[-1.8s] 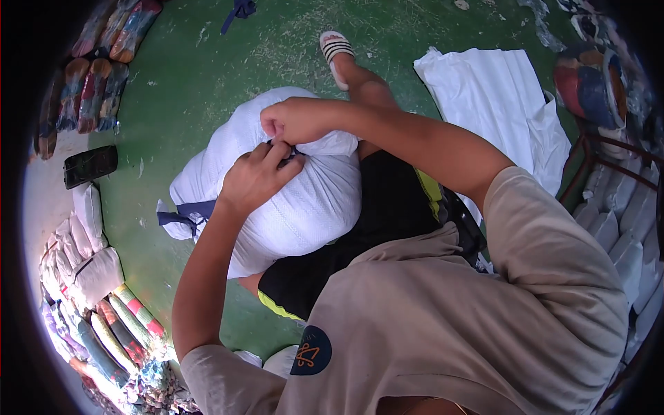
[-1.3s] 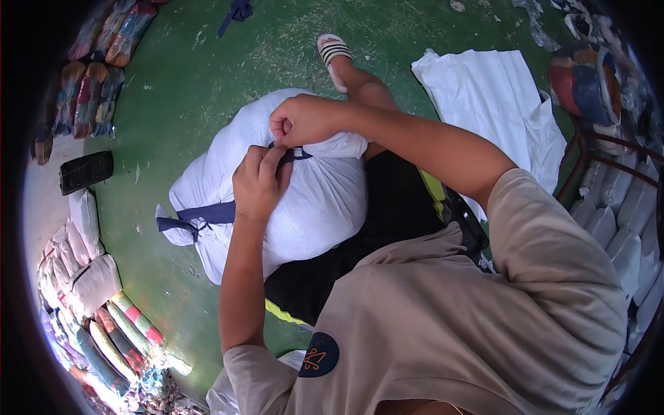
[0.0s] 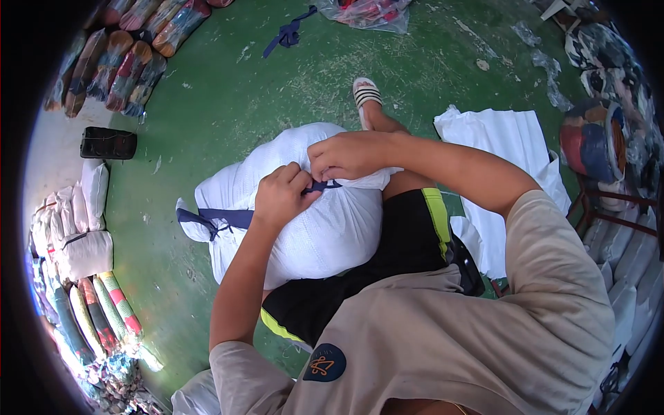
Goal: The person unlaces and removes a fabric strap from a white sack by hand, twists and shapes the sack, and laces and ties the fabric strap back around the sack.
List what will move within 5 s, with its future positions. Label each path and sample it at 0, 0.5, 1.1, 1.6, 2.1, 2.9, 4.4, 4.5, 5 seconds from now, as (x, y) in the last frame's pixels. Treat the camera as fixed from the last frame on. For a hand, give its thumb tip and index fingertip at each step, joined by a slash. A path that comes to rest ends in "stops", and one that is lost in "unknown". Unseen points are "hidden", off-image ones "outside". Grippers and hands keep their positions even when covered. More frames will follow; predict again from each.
stuffed white sack: (290, 207) (292, 206) (292, 203) (288, 205) (280, 214) (279, 213) (277, 202) (278, 203) (283, 196)
navy fabric strap: (239, 218) (240, 217) (315, 183) (305, 192) (322, 177) (337, 174) (337, 143) (334, 161) (361, 181)
left hand: (314, 190)/(304, 185) (314, 190)/(303, 182) (306, 191)/(305, 185) (309, 166)/(312, 165) (307, 160)/(311, 158) (297, 166)/(297, 159) (374, 187)/(377, 169) (375, 207)/(380, 192) (350, 210)/(345, 186)
right hand: (329, 176)/(329, 178) (328, 182)/(328, 177) (331, 167)/(331, 160) (332, 164)/(331, 159) (342, 163)/(332, 155) (379, 84)/(381, 75) (349, 27)/(346, 39) (346, 88)/(347, 91) (407, 194)/(423, 188)

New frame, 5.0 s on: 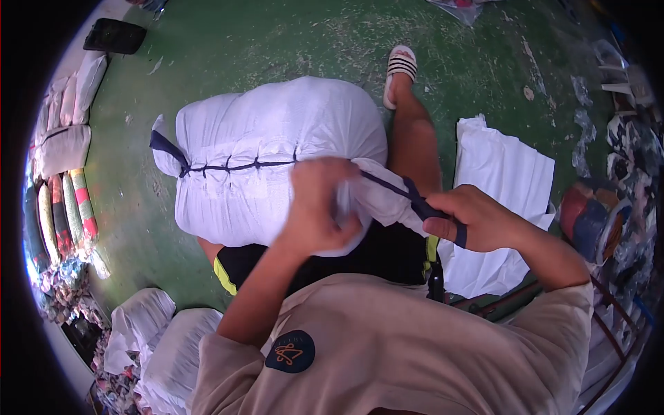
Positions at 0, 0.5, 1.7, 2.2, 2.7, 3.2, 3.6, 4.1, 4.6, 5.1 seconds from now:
stuffed white sack: (278, 166) (288, 176) (229, 202) (223, 205) (223, 202) (225, 200) (229, 195) (224, 197) (215, 211) (235, 201)
navy fabric strap: (379, 182) (384, 187) (391, 210) (345, 238) (305, 209) (318, 206) (330, 202) (291, 199) (280, 197) (368, 169)
left hand: (352, 208)/(359, 181) (345, 178)/(348, 171) (352, 235)/(349, 227) (328, 245)/(324, 245) (283, 211)/(284, 220) (289, 206)/(289, 206) (302, 202)/(306, 190) (308, 212)/(311, 206) (272, 214)/(286, 202) (283, 206)/(282, 185)
right hand: (426, 222)/(444, 220) (442, 229)/(458, 231) (540, 153)/(533, 141) (340, 137)/(332, 107) (326, 174)/(324, 163) (331, 180)/(331, 180) (340, 178)/(331, 182) (294, 193)/(245, 129) (347, 158)/(302, 126) (478, 174)/(485, 156)

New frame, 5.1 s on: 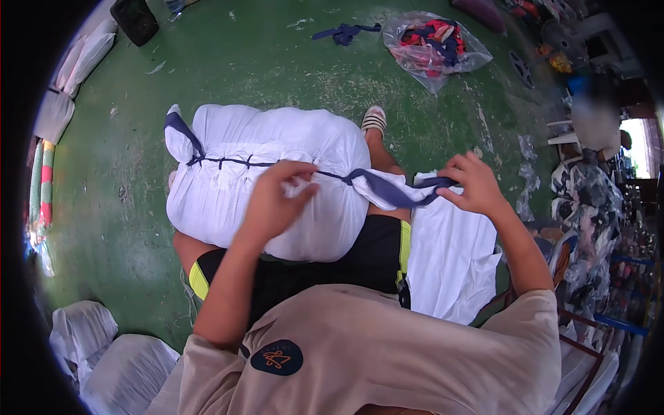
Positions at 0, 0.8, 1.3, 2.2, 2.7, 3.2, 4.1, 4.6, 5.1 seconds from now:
stuffed white sack: (270, 181) (268, 182) (260, 189) (241, 188) (241, 185) (247, 185) (248, 188) (251, 182) (258, 182)
navy fabric strap: (368, 182) (374, 167) (368, 173) (283, 157) (278, 154) (276, 159) (282, 167) (294, 173) (289, 187)
left hand: (313, 191)/(316, 174) (346, 181)/(347, 177) (254, 191)/(258, 182) (289, 196)/(289, 180) (287, 192)/(286, 177) (289, 202)/(287, 185) (283, 193)/(280, 182) (288, 194)/(285, 193) (285, 212)/(289, 201)
right hand: (447, 185)/(451, 174) (485, 169)/(491, 185) (500, 165)/(498, 175) (309, 167)/(305, 163) (302, 173)/(295, 167) (303, 174)/(298, 169) (312, 176)/(304, 178) (337, 178)/(316, 162) (314, 174)/(282, 140)

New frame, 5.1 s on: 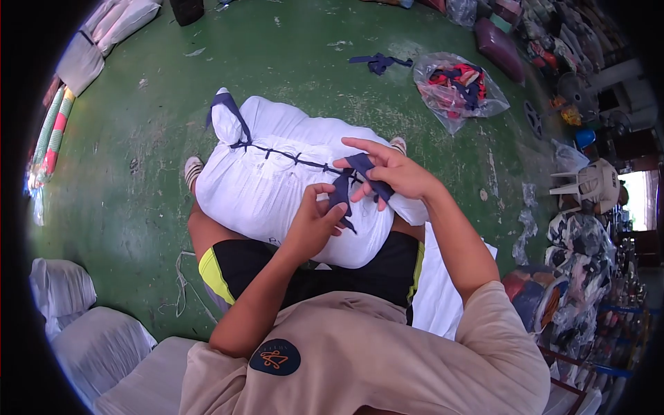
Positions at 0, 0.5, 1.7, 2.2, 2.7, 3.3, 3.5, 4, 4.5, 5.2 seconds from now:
stuffed white sack: (290, 178) (290, 178) (290, 178) (301, 183) (304, 182) (299, 179) (303, 179) (319, 178) (330, 166) (340, 171)
navy fabric strap: (345, 185) (379, 194) (373, 181) (372, 184) (404, 143) (371, 168) (375, 172) (361, 131) (367, 164) (395, 170)
left hand: (336, 206)/(340, 198) (380, 221)/(391, 213) (321, 193)/(327, 183) (354, 181)/(358, 171) (367, 157)/(369, 165) (363, 167)/(366, 172) (360, 169)/(365, 168) (350, 179)/(353, 174) (353, 181)/(360, 167) (361, 184)/(364, 174)
right hand: (373, 176)/(347, 142) (407, 212)/(394, 207) (522, 175)/(518, 181) (520, 175)/(516, 184) (596, 94)/(589, 90) (391, 178)/(383, 145) (398, 180)/(386, 162) (384, 132)/(372, 140) (295, 126)/(303, 145) (331, 159)/(343, 181)

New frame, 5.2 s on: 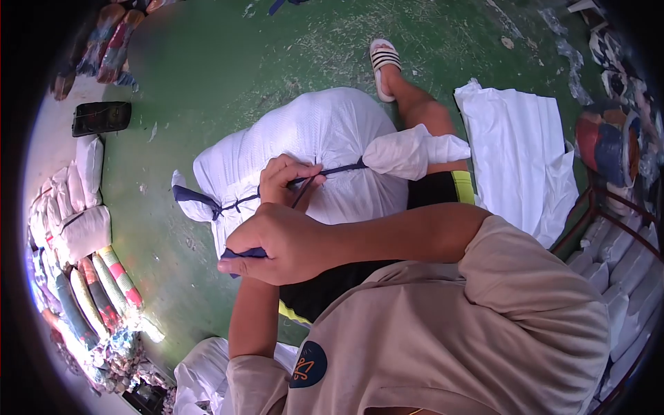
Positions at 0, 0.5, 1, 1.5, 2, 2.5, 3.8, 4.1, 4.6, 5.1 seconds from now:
stuffed white sack: (303, 174) (290, 203) (265, 233) (257, 234) (262, 225) (284, 209) (279, 205) (280, 204) (288, 198) (288, 198)
navy fabric strap: (327, 172) (333, 187) (308, 195) (276, 189) (274, 199) (281, 203) (285, 192) (281, 198) (296, 203) (294, 205)
left hand: (326, 182)/(320, 171) (323, 183)/(320, 178) (303, 224)/(304, 223) (288, 211)/(291, 207) (279, 216)/(280, 220) (292, 224)/(290, 228) (304, 208)/(291, 210) (298, 210)/(289, 211) (290, 222)/(285, 223) (288, 221)/(284, 222)
right hand: (233, 265)/(268, 260) (442, 78)/(414, 94) (392, 81)/(384, 41) (302, 172)/(279, 163) (299, 189)/(296, 183) (308, 195)/(314, 184) (287, 189)/(315, 189) (293, 194)/(305, 184) outside outside

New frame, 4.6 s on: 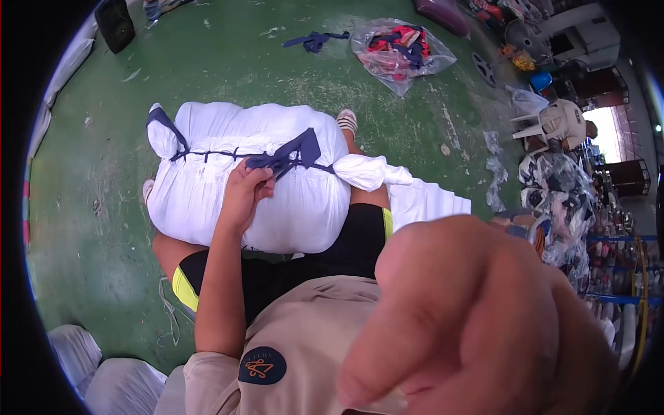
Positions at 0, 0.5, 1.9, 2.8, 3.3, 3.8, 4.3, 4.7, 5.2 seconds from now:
navy fabric strap: (285, 158) (283, 158) (284, 158) (276, 160) (291, 167) (313, 181) (327, 172) (318, 174) (313, 170)
left hand: (270, 171)/(265, 170) (268, 171)/(264, 169) (269, 170)/(267, 169) (264, 171)/(261, 168) (273, 177)/(273, 162) (267, 185)/(270, 167) (298, 170)/(299, 160) (294, 168)/(295, 161) (286, 169)/(289, 159)
right hand: (391, 325)/(374, 326) (416, 321)/(405, 324) (352, 259)/(351, 260) (289, 159)/(289, 157) (349, 218)/(347, 223) (379, 184)/(366, 209) (389, 255)/(408, 265) (393, 273)/(412, 282) (404, 268)/(417, 282)

